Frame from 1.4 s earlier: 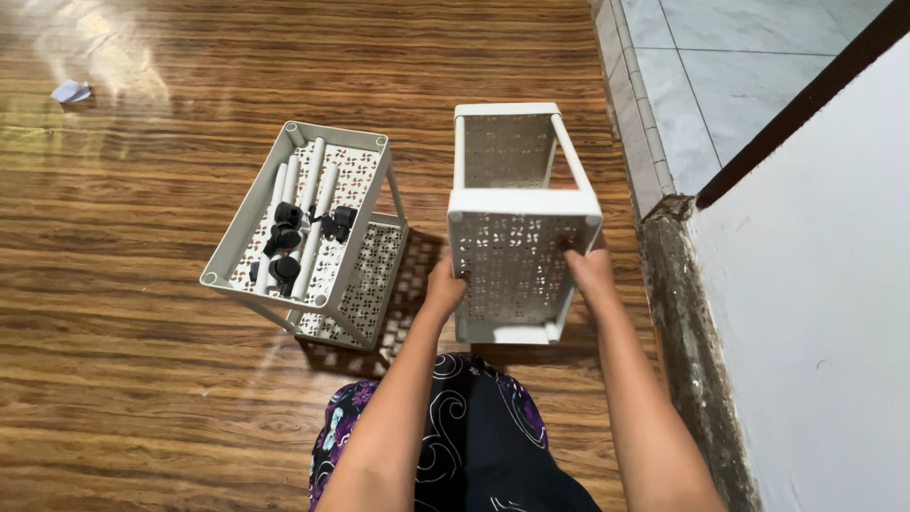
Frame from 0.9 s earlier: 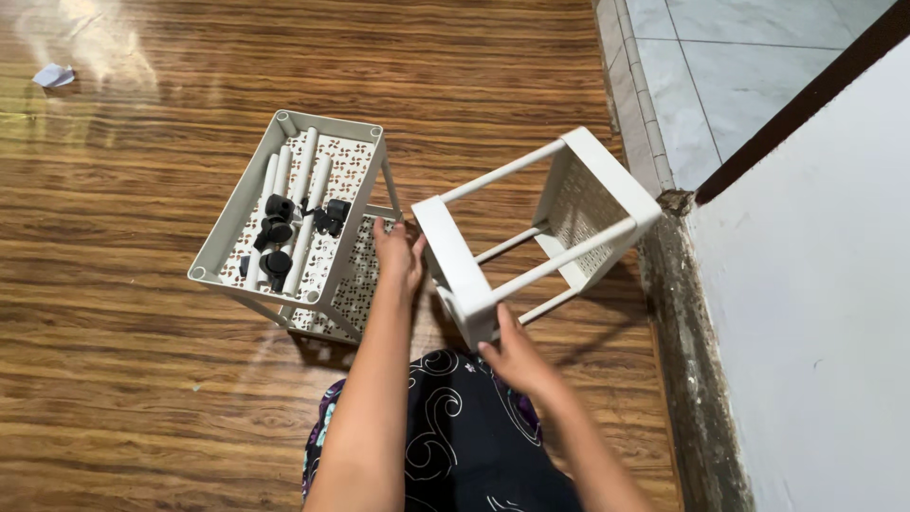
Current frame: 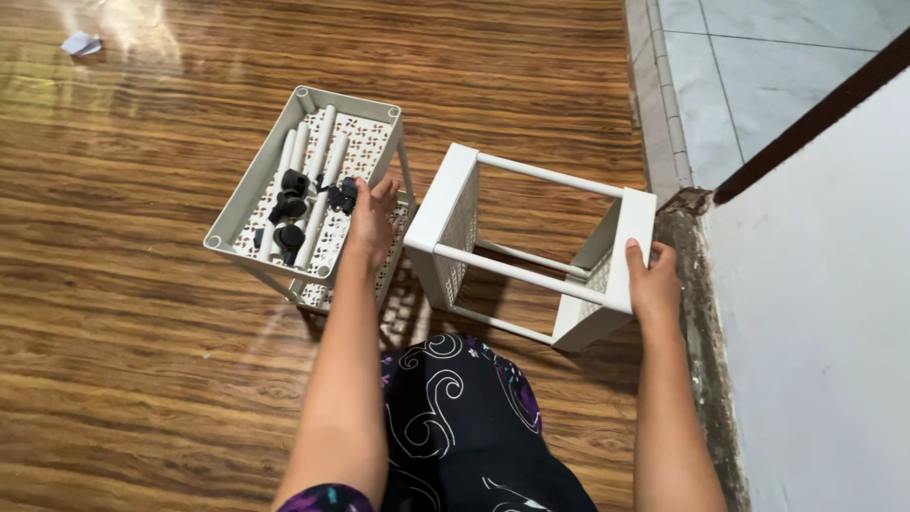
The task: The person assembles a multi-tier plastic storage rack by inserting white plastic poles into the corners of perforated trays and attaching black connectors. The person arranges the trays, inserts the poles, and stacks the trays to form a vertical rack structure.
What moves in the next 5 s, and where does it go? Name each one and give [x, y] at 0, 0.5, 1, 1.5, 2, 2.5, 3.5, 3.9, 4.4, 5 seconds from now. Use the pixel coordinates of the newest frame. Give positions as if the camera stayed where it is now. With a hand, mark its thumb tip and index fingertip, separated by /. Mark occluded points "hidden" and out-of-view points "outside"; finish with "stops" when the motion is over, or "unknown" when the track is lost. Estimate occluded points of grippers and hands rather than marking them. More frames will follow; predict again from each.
left hand: [355, 178]/[386, 176] [358, 170]/[393, 176] [420, 183]/[421, 184] [401, 108]/[414, 109] [464, 106]/[447, 98] [451, 199]/[417, 183] [449, 172]/[418, 145] [487, 187]/[447, 130] [478, 178]/[457, 152] [473, 175]/[427, 147]
right hand: [630, 244]/[654, 248] [631, 244]/[661, 246] [650, 221]/[687, 217] [617, 187]/[623, 201] [608, 183]/[620, 193] [614, 182]/[640, 182] [675, 214]/[648, 215] [629, 170]/[674, 157] [623, 171]/[691, 151] [612, 164]/[615, 182]

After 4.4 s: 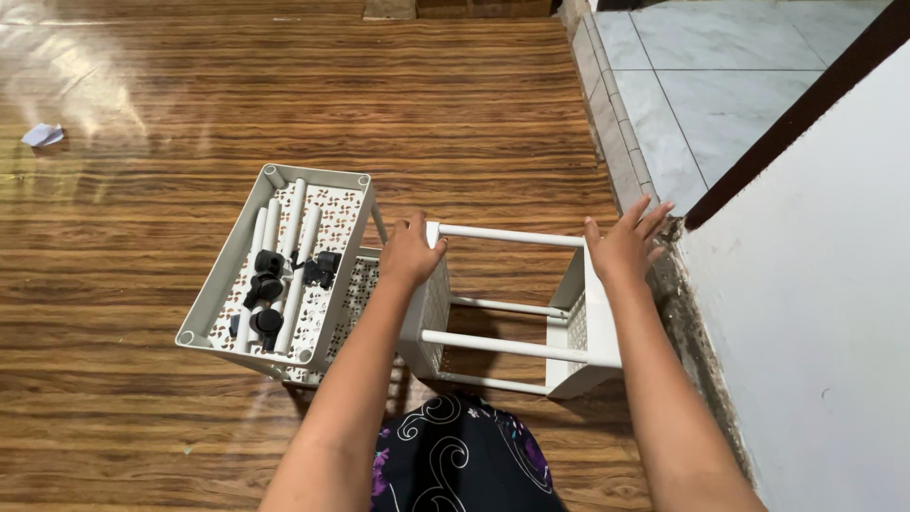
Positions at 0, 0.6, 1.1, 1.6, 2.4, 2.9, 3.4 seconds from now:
empty white two-tier plastic rack: [510, 310] [503, 312] [507, 355] [504, 317] [461, 268] [465, 262] [468, 256]
left hand: [444, 241]/[421, 216] [439, 241]/[389, 216] [438, 296]/[401, 270] [500, 298]/[479, 246] [513, 338]/[513, 333] [422, 270]/[403, 240] [416, 287]/[397, 234]
right hand: [587, 222]/[650, 197] [574, 219]/[580, 234] [530, 302]/[555, 286] [548, 302]/[550, 292] [510, 271]/[524, 232] [537, 281]/[533, 230] [509, 216]/[518, 222]

